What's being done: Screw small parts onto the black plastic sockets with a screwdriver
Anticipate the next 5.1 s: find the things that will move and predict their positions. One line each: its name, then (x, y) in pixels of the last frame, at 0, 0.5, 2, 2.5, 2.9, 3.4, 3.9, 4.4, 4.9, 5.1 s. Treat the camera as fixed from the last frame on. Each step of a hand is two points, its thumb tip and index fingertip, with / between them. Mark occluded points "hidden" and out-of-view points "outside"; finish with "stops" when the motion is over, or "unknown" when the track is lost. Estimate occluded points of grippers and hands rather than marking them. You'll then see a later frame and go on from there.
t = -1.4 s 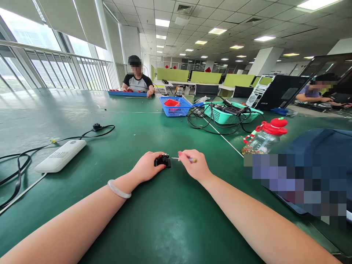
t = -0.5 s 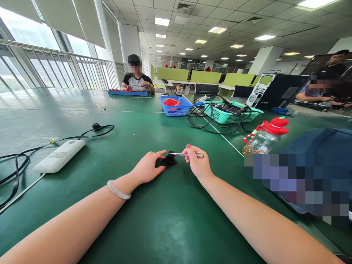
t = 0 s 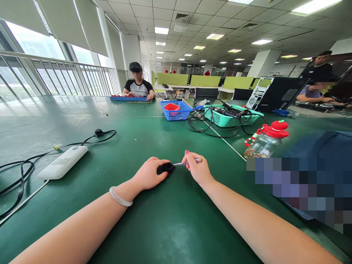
small screwdriver: (187, 163) (180, 178) (181, 168) (184, 171) (182, 168) (197, 158) (198, 153) (196, 156) (190, 163) (196, 160)
small black part with metal contacts: hidden (188, 155) (188, 155) (188, 155) (188, 155) (188, 155) (187, 156) (180, 165) (175, 169) (174, 171)
left hand: (167, 172)/(171, 162) (170, 174)/(172, 165) (168, 175)/(171, 163) (168, 173)/(171, 164) (167, 168)/(170, 160) (155, 161)/(162, 157) (162, 161)/(163, 159) (165, 167)/(167, 162) (167, 170)/(170, 162) (167, 170)/(170, 162)
right hand: (185, 150)/(184, 165) (172, 172)/(180, 181) (176, 160)/(176, 173) (177, 164)/(180, 177) (176, 164)/(176, 174) (198, 144)/(196, 160) (198, 144)/(195, 155) (196, 145)/(194, 160) (188, 151)/(188, 167) (194, 148)/(192, 164)

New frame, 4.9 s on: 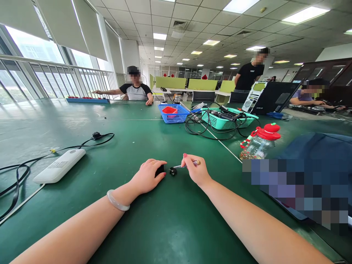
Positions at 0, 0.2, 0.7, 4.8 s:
right hand: (185, 154)/(184, 169) (190, 150)/(188, 166) (192, 149)/(189, 166) (189, 149)/(187, 164)

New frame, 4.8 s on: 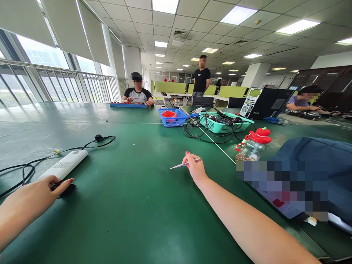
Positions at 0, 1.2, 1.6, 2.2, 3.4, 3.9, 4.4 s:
black plastic socket: hidden hidden (61, 194) (64, 192) (62, 191) (61, 192) (74, 188)

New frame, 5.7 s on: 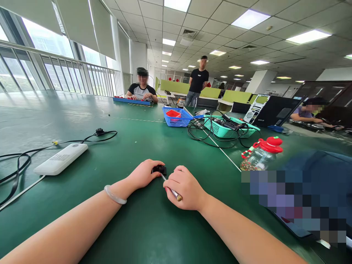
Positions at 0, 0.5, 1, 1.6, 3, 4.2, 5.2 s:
small screwdriver: (171, 188) (168, 194) (169, 187) (171, 181) (180, 174) (174, 185) (181, 175)
right hand: (168, 187)/(166, 189) (165, 193)/(166, 193) (166, 187)/(167, 189) (168, 182)/(167, 185) (177, 169)/(174, 178) (171, 184)/(170, 191) (178, 170)/(175, 181)

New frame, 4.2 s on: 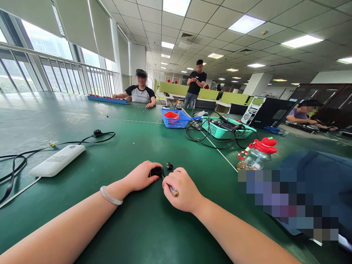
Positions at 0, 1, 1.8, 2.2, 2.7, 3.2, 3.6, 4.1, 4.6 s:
small screwdriver: (170, 186) (177, 176) (177, 174) (184, 166) (179, 170) (178, 172) (180, 171) (182, 165) (184, 157)
small black part with metal contacts: (169, 166) (169, 166) (169, 166) (169, 166) (163, 169) (159, 172) stops
left hand: (158, 177)/(162, 167) (160, 179)/(164, 168) (160, 171)/(166, 165) (149, 166)/(156, 164) (161, 175)/(164, 166) (160, 176)/(164, 167) (160, 175)/(164, 170) (160, 175)/(163, 170) (159, 173)/(161, 169)
right hand: (167, 185)/(166, 191) (174, 171)/(171, 182) (175, 169)/(171, 177) (182, 160)/(179, 169) (177, 164)/(175, 175) (175, 166)/(173, 176) (179, 165)/(176, 175) (183, 161)/(178, 166) (180, 161)/(177, 155)

